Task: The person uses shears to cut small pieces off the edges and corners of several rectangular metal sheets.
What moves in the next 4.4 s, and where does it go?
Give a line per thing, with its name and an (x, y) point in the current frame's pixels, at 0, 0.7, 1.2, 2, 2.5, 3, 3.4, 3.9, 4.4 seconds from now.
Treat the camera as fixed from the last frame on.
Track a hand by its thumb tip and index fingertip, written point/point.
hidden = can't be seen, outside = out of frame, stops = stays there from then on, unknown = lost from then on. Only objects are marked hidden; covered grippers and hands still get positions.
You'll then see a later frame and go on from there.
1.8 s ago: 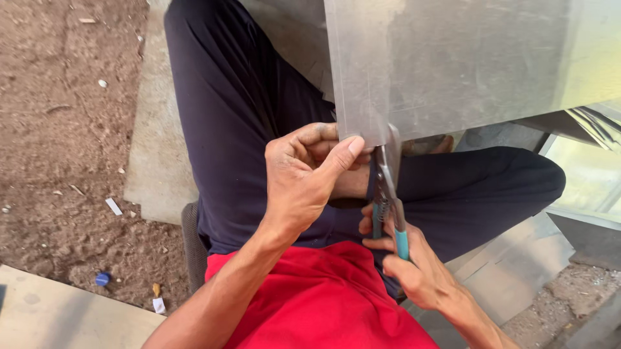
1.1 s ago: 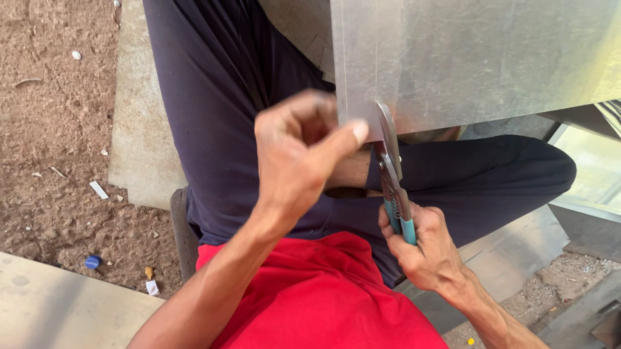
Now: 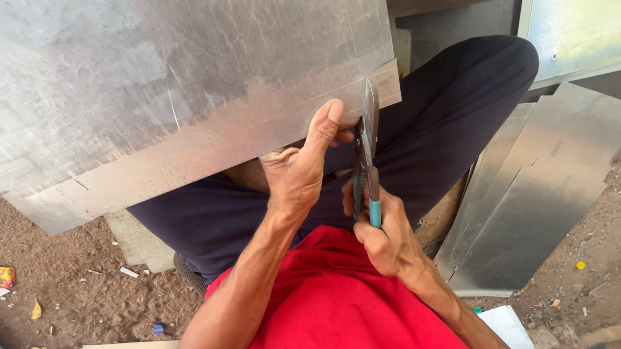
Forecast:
metal shears with teal handles: (368, 160) (362, 167) (308, 181) (284, 164) (371, 172) (372, 149) (376, 146) (358, 159) (386, 155)
rectangular metal sheet with pale marks: (184, 87) (142, 100) (269, 51) (234, 59) (136, 57) (195, 70) (192, 65) (129, 77) (250, 37)
left hand: (334, 113)/(336, 103) (271, 136)/(259, 128) (191, 150)/(195, 136) (166, 114)/(176, 121) (256, 102)/(273, 127) (347, 95)/(347, 86) (340, 95)/(337, 88) (278, 136)/(268, 129) (179, 135)/(197, 129)
right hand: (363, 225)/(348, 198) (377, 221)/(375, 212) (328, 254)/(308, 219) (297, 222)/(297, 221) (370, 240)/(353, 213) (363, 214)/(349, 174) (370, 202)/(368, 191) (374, 209)/(371, 202) (377, 212)/(366, 200)

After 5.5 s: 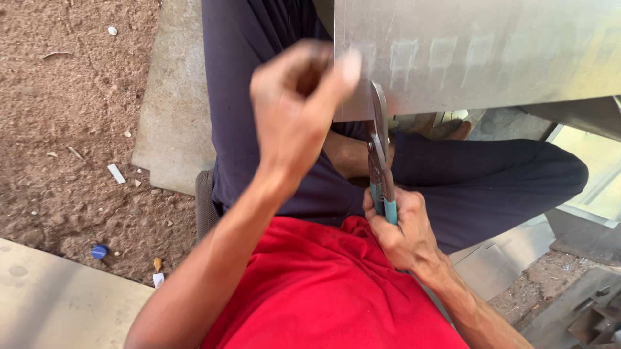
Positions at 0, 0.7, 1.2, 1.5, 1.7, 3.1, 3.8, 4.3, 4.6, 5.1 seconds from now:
metal shears with teal handles: (379, 155) (427, 176) (420, 168) (416, 165) (412, 162) (390, 146) (411, 173) (438, 165) (441, 161) (421, 174)
rectangular metal sheet with pale marks: (475, 53) (260, 3) (265, 22) (264, 26) (265, 11) (474, 52) (388, 35) (280, 9) (279, 13) outside
left hand: (352, 68)/(342, 75) (434, 115)/(429, 110) (431, 122)/(425, 115) (438, 126)/(433, 118) (443, 112)/(428, 100) (371, 94)/(369, 78) (389, 50)/(384, 59) (471, 108)/(462, 100) (471, 113)/(463, 104) (467, 117)/(446, 86)
right hand: (375, 213)/(371, 211) (401, 233)/(386, 192) (402, 224)/(393, 184) (395, 213)/(388, 205) (406, 213)/(407, 204) (386, 213)/(370, 172) (415, 230)/(395, 195) (414, 219)/(404, 176) (417, 215)/(406, 197) (419, 219)/(414, 214)

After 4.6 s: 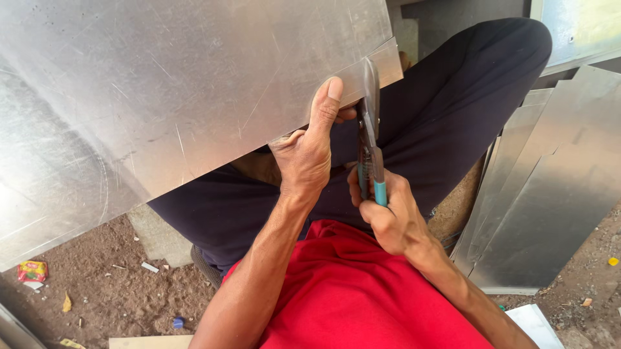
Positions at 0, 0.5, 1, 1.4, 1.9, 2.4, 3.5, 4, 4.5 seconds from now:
metal shears with teal handles: (371, 138) (366, 157) (368, 149) (466, 226) (468, 205) (456, 160) (346, 142) (388, 156) (411, 136)
rectangular metal sheet with pale marks: (180, 92) (147, 71) outside (534, 114) (569, 171) stops
rectangular metal sheet: hidden hidden hidden outside outside outside (325, 5) (199, 49) (251, 47)
left hand: (337, 93)/(336, 82) (330, 101)/(304, 80) (244, 122)/(222, 95) (566, 210)/(547, 188) (457, 144)/(487, 127) (277, 79)/(237, 43) (262, 117)/(262, 113) (253, 89)/(277, 102) (387, 77)/(387, 72)
right hand: (367, 205)/(355, 189) (385, 203)/(381, 198) (373, 218)/(360, 212) (440, 251)/(433, 235) (436, 241)/(433, 228) (420, 208)/(412, 197) (365, 199)/(358, 195) (404, 218)/(374, 181) (405, 204)/(384, 165)

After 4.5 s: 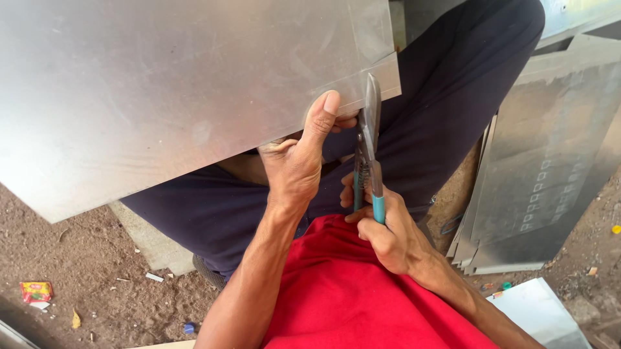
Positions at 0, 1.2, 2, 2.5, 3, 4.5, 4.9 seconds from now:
metal shears with teal handles: (369, 155) (368, 167) (296, 165) (317, 177) (376, 154) (373, 166) (308, 172)
rectangular metal sheet: (184, 82) (193, 95) (276, 52) (295, 52) (198, 76) (191, 52) (284, 21)
left hand: (332, 103)/(335, 95) (96, 189)/(91, 179) (209, 150)/(210, 139) (161, 83)/(197, 114) (351, 100)/(351, 87) (57, 164)/(63, 157) (205, 148)/(212, 132)
right hand: (366, 226)/(345, 184) (373, 221)/(366, 219) (317, 228)/(305, 213) (345, 228)/(336, 219) (366, 224)/(346, 184) (376, 225)/(371, 221) (330, 240)/(304, 204)

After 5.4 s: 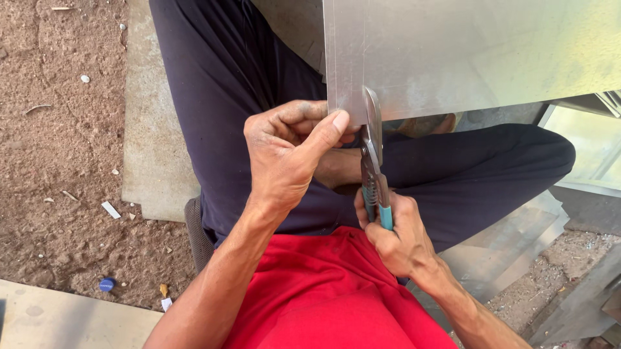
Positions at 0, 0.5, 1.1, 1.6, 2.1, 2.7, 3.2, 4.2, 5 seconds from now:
metal shears with teal handles: (373, 163) (395, 179) (428, 170) (421, 177) (417, 184) (366, 159) (368, 148) (439, 161) (417, 170)
rectangular metal sheet: (466, 50) (374, 40) (318, 39) (303, 37) (286, 36) (457, 56) (451, 57) (320, 26) outside
left hand: (340, 114)/(343, 107) (341, 64)/(339, 103) (441, 119)/(437, 111) (440, 112)/(427, 101) (209, 87)/(192, 44) (335, 111)/(337, 96) (336, 104)/(335, 95) (456, 107)/(448, 98) (432, 97)/(408, 81)
right hand: (373, 223)/(361, 208) (409, 243)/(387, 211) (411, 227)/(399, 190) (421, 223)/(417, 214) (406, 229)/(399, 226) (370, 228)/(348, 188) (370, 210)/(363, 203) (415, 215)/(405, 177) (427, 211)/(423, 205)

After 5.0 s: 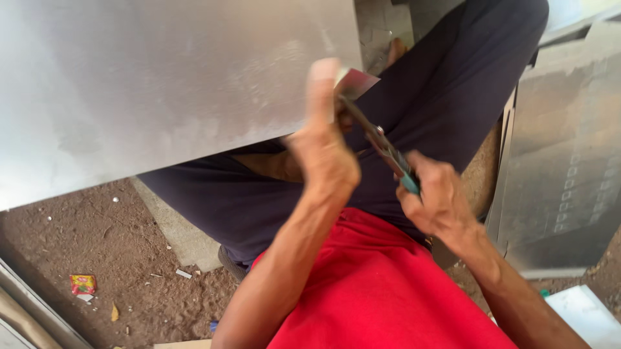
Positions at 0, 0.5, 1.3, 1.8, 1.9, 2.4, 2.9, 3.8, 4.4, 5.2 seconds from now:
metal shears with teal handles: (382, 145) (393, 140) (457, 235) (448, 172) (453, 169) (450, 168) (401, 154) (340, 151) (344, 153) (398, 138)
rectangular metal sheet: (170, 82) (190, 38) outside (563, 169) stops
rectangular metal sheet: hidden hidden (119, 35) (119, 35) (119, 35) (119, 35) (208, 22) (340, 2) (346, 25) (223, 93)
left hand: (323, 88)/(307, 80) (249, 120)/(215, 92) outside/(586, 220) (514, 201)/(488, 199) (475, 200)/(454, 197) (431, 207)/(405, 198) unknown
right hand: (410, 182)/(407, 176) (404, 204)/(392, 199) (448, 238)/(441, 227) (443, 219)/(434, 214) (445, 219)/(435, 213) (443, 219)/(434, 211) (411, 211)/(400, 205) (368, 220)/(338, 182) (363, 204)/(363, 203) (400, 202)/(378, 167)

